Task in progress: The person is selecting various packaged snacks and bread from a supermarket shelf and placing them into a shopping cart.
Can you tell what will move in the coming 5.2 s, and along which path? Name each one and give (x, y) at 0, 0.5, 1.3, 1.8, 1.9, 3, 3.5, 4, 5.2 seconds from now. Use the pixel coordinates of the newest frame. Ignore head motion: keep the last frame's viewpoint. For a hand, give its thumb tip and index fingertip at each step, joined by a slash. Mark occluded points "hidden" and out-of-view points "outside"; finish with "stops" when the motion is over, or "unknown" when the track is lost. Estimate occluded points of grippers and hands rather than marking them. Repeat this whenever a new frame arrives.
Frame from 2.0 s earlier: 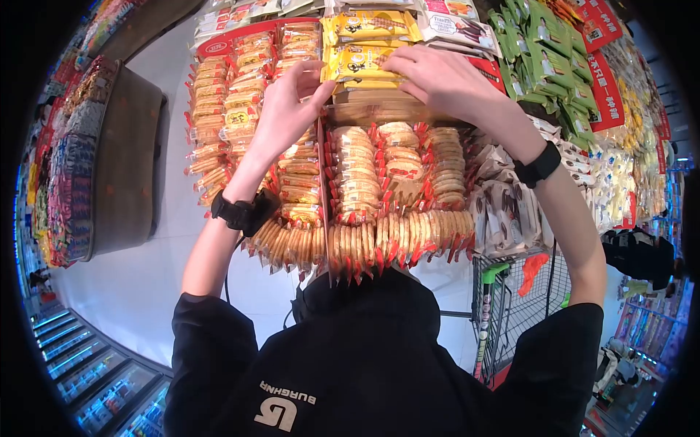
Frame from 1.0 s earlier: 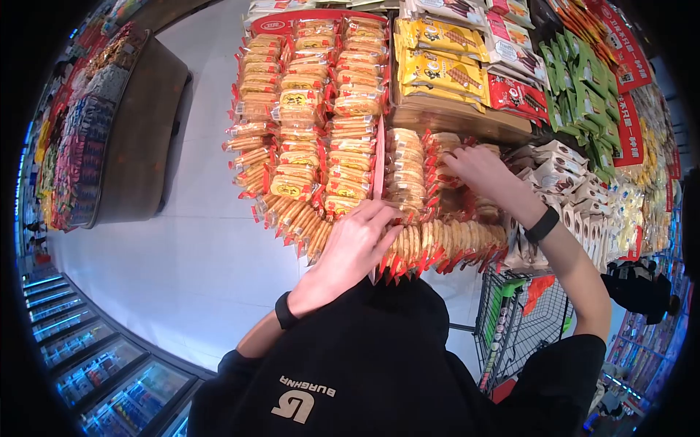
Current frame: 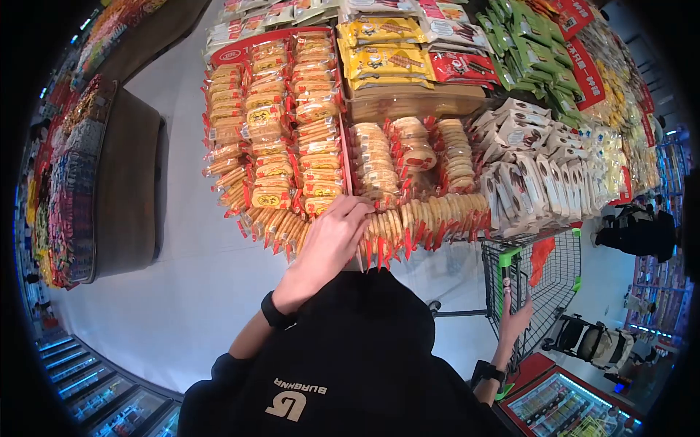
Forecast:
wire shopping cart with green trim: (536, 288) (545, 299) (526, 287) (504, 261) stops
left hand: (367, 223)/(369, 211) (364, 228)/(373, 216) (276, 185)/(277, 166) (294, 12)/(306, 7) outside outside outside outside outside
right hand: (512, 296)/(524, 296) (502, 301)/(503, 309) (487, 315)/(481, 322) (535, 282)/(537, 277) (506, 140)/(519, 130) outside outside outside outside

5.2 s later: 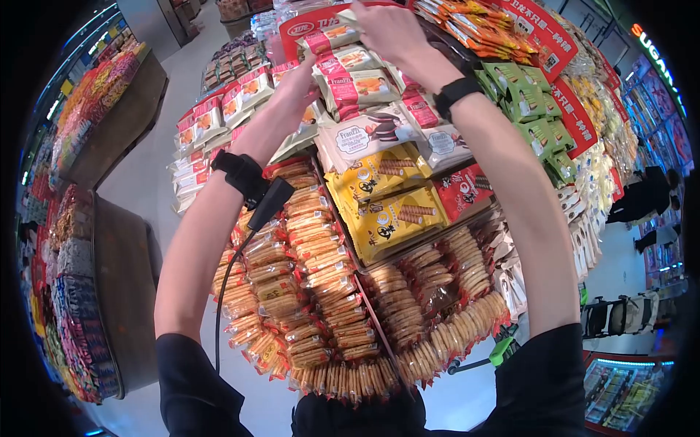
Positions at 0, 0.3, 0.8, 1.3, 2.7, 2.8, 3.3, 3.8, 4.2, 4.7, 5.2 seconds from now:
white chocolate cookie packet: (366, 135) (366, 135) (366, 135) (366, 135) (379, 128) (376, 124) (379, 119) (374, 117) (375, 118) (369, 121) (369, 121)
left hand: (313, 54)/(315, 69) (309, 50)/(323, 61) (321, 54)/(317, 61) (362, 95)/(359, 75) (383, 145)/(375, 115) (383, 139)/(377, 111) (372, 143)/(373, 106) (361, 140)/(368, 103) (365, 140)/(368, 105) (385, 159)/(380, 135) (242, 330)/(242, 323)
right hand: (355, 37)/(357, 20) (309, 73)/(320, 56) (345, 59)/(349, 39) (420, 88)/(395, 57) (429, 125)/(400, 102) (433, 126)/(408, 105) (419, 115)/(393, 92) (404, 125)/(382, 92) (460, 164)/(435, 135) (471, 157)/(451, 118) (540, 332)/(545, 323)

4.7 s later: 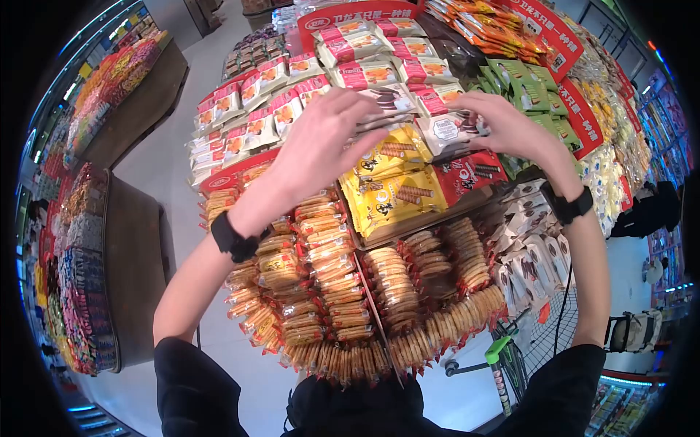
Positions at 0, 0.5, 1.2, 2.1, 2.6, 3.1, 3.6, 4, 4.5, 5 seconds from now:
left hand: (382, 135)/(379, 114) (239, 291)/(239, 283) (182, 294)/(183, 289) (169, 193)/(171, 188) (201, 146)/(207, 142) (218, 155)/(226, 148) (217, 156)/(226, 149) (220, 146)/(238, 128) (222, 150)/(243, 131) (222, 151)/(242, 133)
right hand: (470, 144)/(450, 106) (535, 325)/(540, 315) (182, 327)/(182, 318) (169, 230)/(174, 224) (194, 192)/(200, 189) (267, 141)/(270, 159) (269, 139)/(269, 154) (296, 126)/(298, 145) (295, 130)/(298, 145) (315, 117)/(312, 130)

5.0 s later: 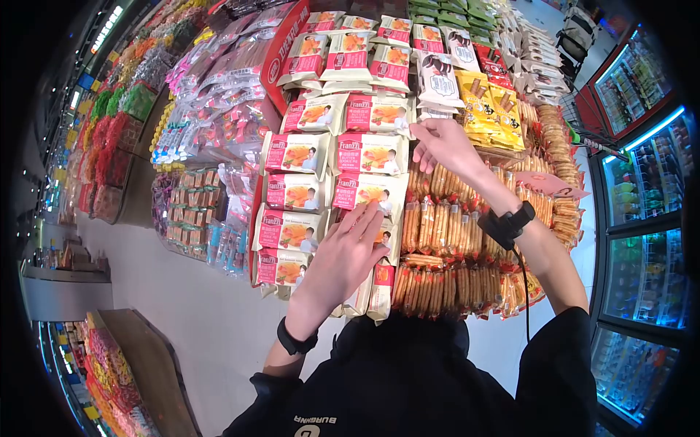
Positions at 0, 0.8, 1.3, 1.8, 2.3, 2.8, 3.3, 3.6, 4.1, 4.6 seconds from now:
wire shopping cart with green trim: (577, 122) (577, 122) (577, 122) (577, 122) (577, 122) (577, 122) (577, 122) (577, 122) (577, 122) (578, 101)
left hand: (385, 250)/(380, 214) (433, 292)/(430, 256) (439, 275)/(432, 244) (447, 337)/(444, 317) (442, 396)/(435, 387) (513, 365)/(514, 354) (603, 283)/(612, 266) (617, 246)/(621, 238) (610, 205)/(613, 196) (595, 152)/(595, 150)
right hand: (412, 127)/(411, 143) (461, 278)/(456, 248) (452, 283)/(452, 248) (497, 283)/(499, 256) (518, 319)/(514, 312) (554, 329)/(554, 325) (616, 273)/(616, 269) (630, 258)/(629, 253) (628, 193)/(629, 183) (602, 153)/(601, 147)

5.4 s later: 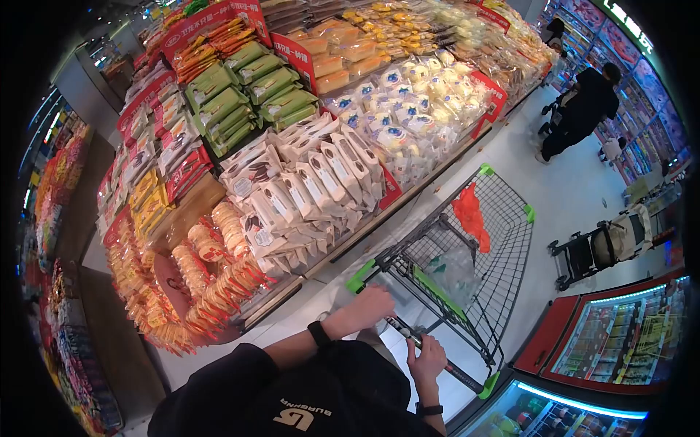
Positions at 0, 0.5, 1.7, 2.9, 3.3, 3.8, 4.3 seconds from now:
wire shopping cart with green trim: (459, 268) (490, 239) (513, 173) (506, 167) stops
wrapped blueberry bun: (395, 135) (395, 135) (395, 135) (395, 135) (395, 135) (419, 125) (419, 125)
left hand: (388, 314)/(382, 311) (444, 283)/(442, 272) (444, 126)/(446, 117) (363, 131)/(361, 121) (365, 125)/(359, 112) (407, 111)/(395, 100) (402, 108)/(396, 101)
right hand: (408, 340)/(421, 337) (460, 292)/(470, 290) (500, 192)/(507, 193) (398, 138)/(379, 124) (411, 126)/(395, 112) (430, 124)/(413, 111) (430, 124)/(418, 112)

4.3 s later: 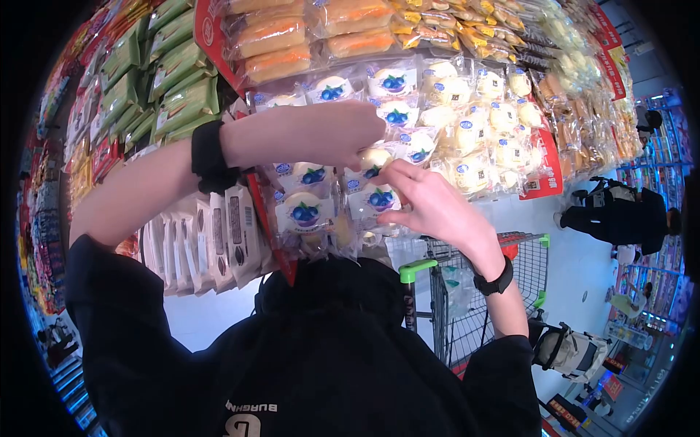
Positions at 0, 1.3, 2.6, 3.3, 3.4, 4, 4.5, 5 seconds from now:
left hand: (360, 166)/(362, 144) (331, 126)/(324, 119) (394, 128)/(397, 124) (444, 155)/(445, 151) (447, 156)/(445, 151) (442, 158)/(439, 152) (301, 53)/(304, 48) (271, 45)/(276, 34)
right hand: (388, 220)/(384, 186) (423, 127)/(422, 113) (445, 192)/(454, 192) (443, 195)/(452, 199) (445, 194)/(454, 199) (440, 198)/(450, 201) (446, 129)/(454, 117) (333, 21)/(334, 2)

